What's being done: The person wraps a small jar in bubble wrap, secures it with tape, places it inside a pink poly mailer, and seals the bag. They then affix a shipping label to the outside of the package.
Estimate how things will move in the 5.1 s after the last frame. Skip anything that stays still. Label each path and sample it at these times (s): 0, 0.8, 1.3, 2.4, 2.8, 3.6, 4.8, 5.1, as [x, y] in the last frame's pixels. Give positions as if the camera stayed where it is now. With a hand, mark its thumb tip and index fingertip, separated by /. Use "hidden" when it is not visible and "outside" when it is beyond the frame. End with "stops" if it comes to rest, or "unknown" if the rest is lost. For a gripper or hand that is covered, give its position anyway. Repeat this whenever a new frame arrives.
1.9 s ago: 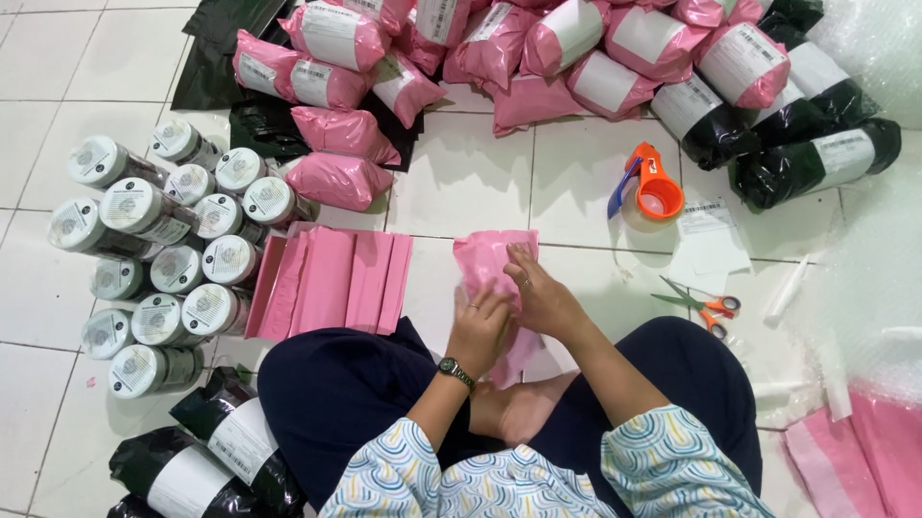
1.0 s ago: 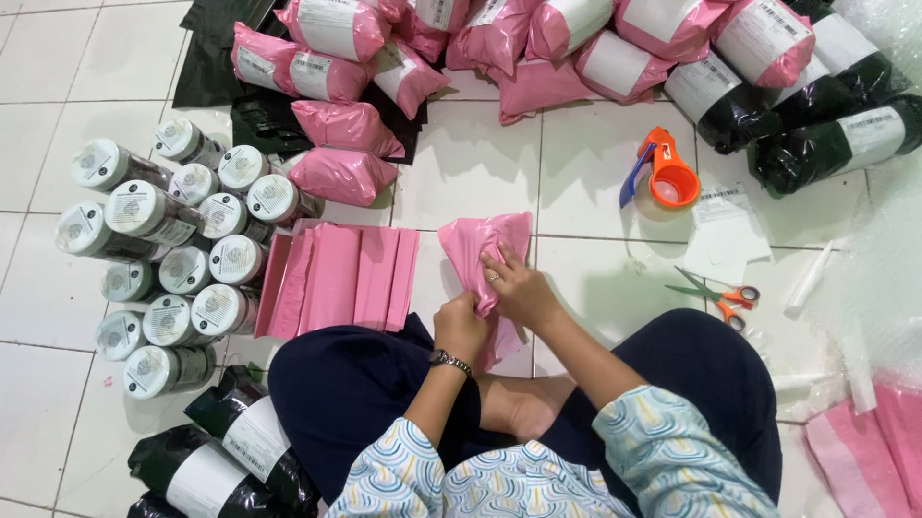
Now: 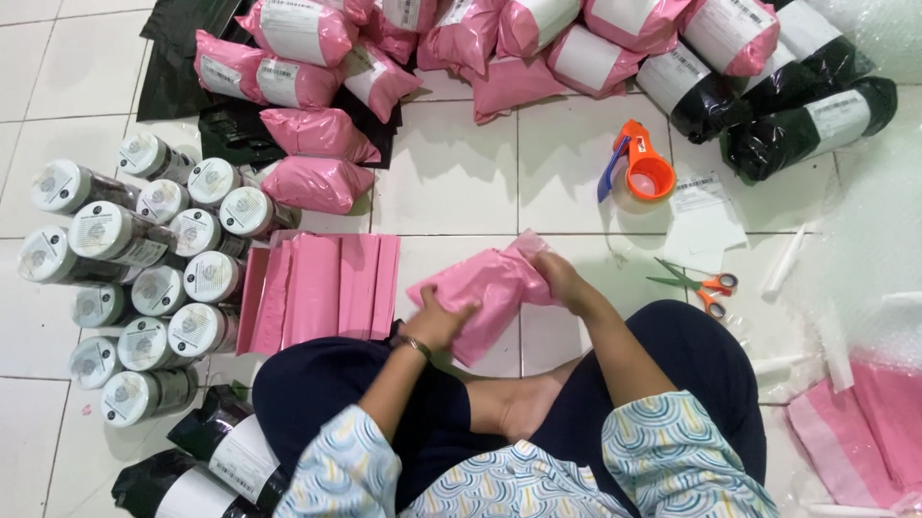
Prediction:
filled pink poly mailer: [483, 295] [502, 329] [473, 312] [492, 319] [490, 321] [498, 312] [488, 316] [479, 308]
left hand: [486, 301]/[443, 286] [470, 287]/[475, 283] [515, 309]/[506, 286] [488, 259]/[460, 237] [473, 243]/[475, 246] [453, 248]/[458, 248] [438, 251]/[442, 250] [504, 307]/[491, 291]
right hand: [521, 264]/[516, 267] [494, 286]/[508, 296] [490, 284]/[505, 289] [511, 262]/[526, 267] [501, 250]/[501, 246] [631, 222]/[637, 222] [477, 281]/[486, 288] [478, 281]/[491, 287]

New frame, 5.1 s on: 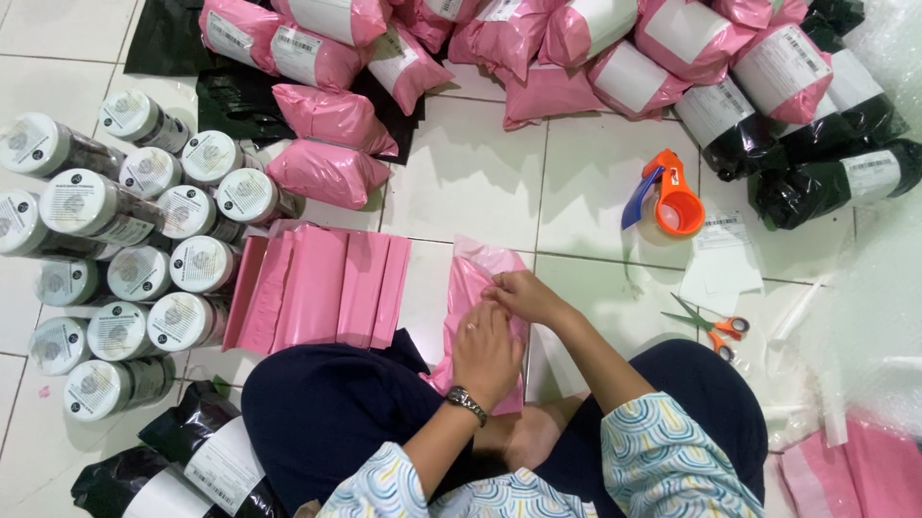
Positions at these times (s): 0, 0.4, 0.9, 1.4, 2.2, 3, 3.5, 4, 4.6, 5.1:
filled pink poly mailer: [483, 321] [481, 312] [479, 308] [482, 307] [493, 340] [490, 339] [503, 323] stops
left hand: [510, 324]/[498, 305] [524, 339]/[499, 296] [523, 342]/[500, 299] [520, 341]/[498, 298] [516, 353]/[471, 308] [463, 291]/[462, 295] [462, 290]/[455, 283] [475, 300]/[451, 288] [455, 290]/[470, 288] [486, 295]/[487, 306]
right hand: [484, 292]/[496, 299] [522, 240]/[533, 246] [488, 254]/[509, 251] [490, 251]/[497, 254] [479, 344]/[495, 324] [485, 333]/[481, 322] [530, 389]/[535, 376] [475, 327]/[545, 293] [488, 336]/[552, 284] [483, 361]/[504, 316]

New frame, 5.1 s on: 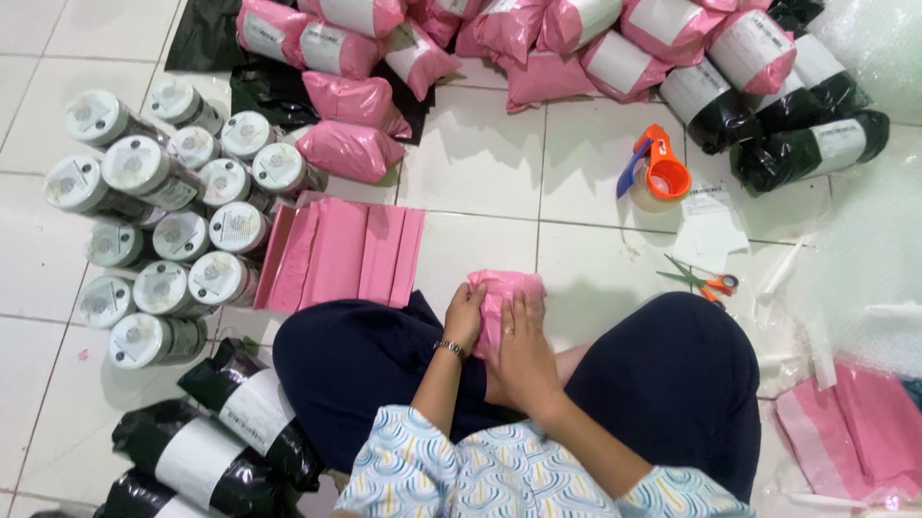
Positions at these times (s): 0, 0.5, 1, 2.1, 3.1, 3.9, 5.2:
filled pink poly mailer: [504, 309] [495, 298] [502, 306] [495, 273] [503, 282] [514, 281] [497, 284]
white shipping label: [712, 220] [712, 220] [712, 220] [712, 220] [712, 220] [715, 207] [505, 237]
left hand: [486, 285]/[487, 296] [466, 301]/[451, 267] [488, 282]/[487, 279] [466, 261]/[463, 261] [512, 323]/[516, 252] [507, 299]/[510, 251] [512, 303]/[499, 263]
right hand: [484, 345]/[504, 301] [518, 318]/[517, 289] [538, 299]/[533, 296] [525, 257]/[531, 274] [503, 290]/[505, 288] [688, 219]/[752, 211] [516, 253]/[520, 240]

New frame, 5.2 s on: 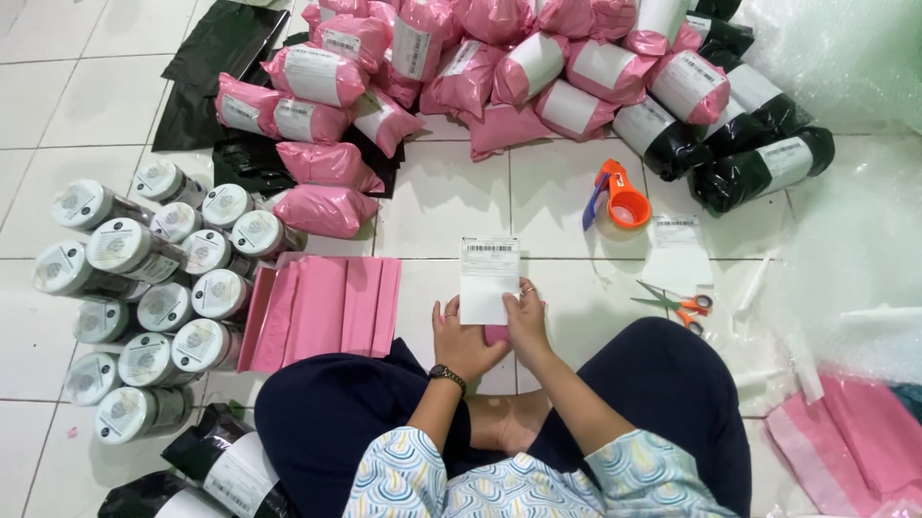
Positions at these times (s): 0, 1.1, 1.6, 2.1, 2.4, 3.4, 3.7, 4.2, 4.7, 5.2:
filled pink poly mailer: [490, 325] [498, 327] [494, 325] [497, 326] [498, 323] [509, 316] [509, 323] [513, 321] [509, 321] [504, 322]
white shipping label: [490, 281] [509, 276] [508, 283] [508, 274] [511, 269] [537, 266] [592, 244] [654, 211] [588, 302] [684, 255]
white label backing paper: hidden hidden hidden hidden hidden [515, 284] [530, 289] [525, 291] [531, 279] [604, 274]
left hand: [506, 344]/[491, 304] [479, 312]/[482, 315] [482, 309]/[484, 315] [489, 310]/[487, 317] [486, 307]/[482, 314] [495, 310]/[486, 310] [492, 313]/[489, 312] [496, 311]/[491, 309] [498, 307]/[493, 307] [492, 353]/[496, 309]
right hand: [506, 293]/[509, 280] [528, 286]/[526, 274] [494, 323]/[492, 312] [494, 312]/[495, 314] [489, 315]/[493, 304] [570, 250]/[572, 252] [625, 223]/[629, 222] [698, 210]/[696, 208] [576, 255]/[583, 246] [707, 248]/[709, 246]

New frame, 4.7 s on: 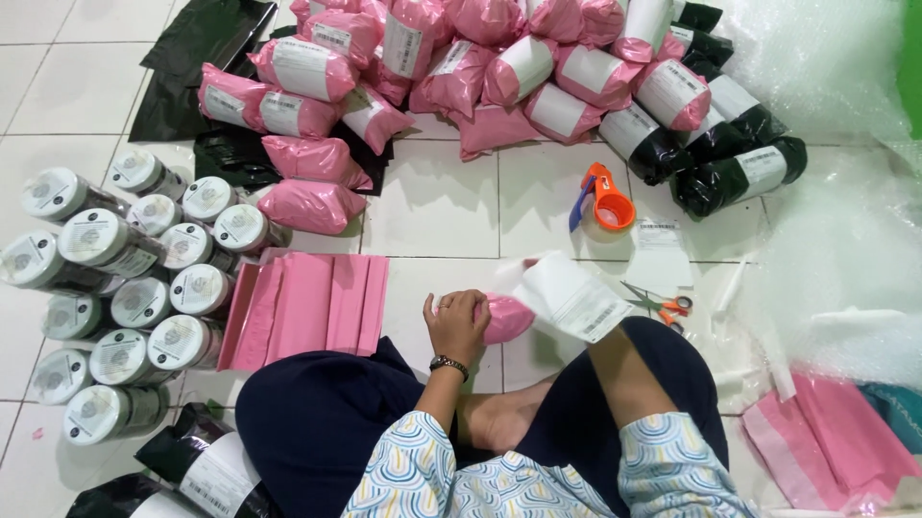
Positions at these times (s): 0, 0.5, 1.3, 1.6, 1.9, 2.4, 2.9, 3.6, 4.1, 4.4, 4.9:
filled pink poly mailer: [497, 318] [492, 319] [485, 325] [497, 320] [497, 320] [494, 320] [500, 329] [495, 330] [496, 338] [503, 338] [504, 337]
white shipping label: [576, 298] [673, 251] [479, 279] [485, 298] [488, 299] [490, 315] [496, 324] [473, 336] [489, 344] [500, 340] [504, 337]
white label backing paper: [519, 276] [590, 272] [720, 263] stops
left hand: [486, 304]/[481, 304] [480, 350]/[484, 306] [492, 348]/[474, 308] [489, 350]/[465, 310] [490, 355]/[459, 304] [489, 357]/[456, 293] [487, 361]/[461, 297] [489, 372]/[460, 305] [491, 373]/[485, 297] [487, 364]/[485, 296] [505, 373]/[485, 304]
right hand: [563, 253]/[569, 244] [690, 245]/[692, 244] [494, 313]/[499, 311] [477, 346]/[480, 335] [477, 337]/[466, 321] [508, 315]/[499, 278] [537, 362]/[527, 285] [485, 371]/[464, 320] [491, 378]/[484, 327] [521, 368]/[501, 312] [523, 373]/[500, 309]

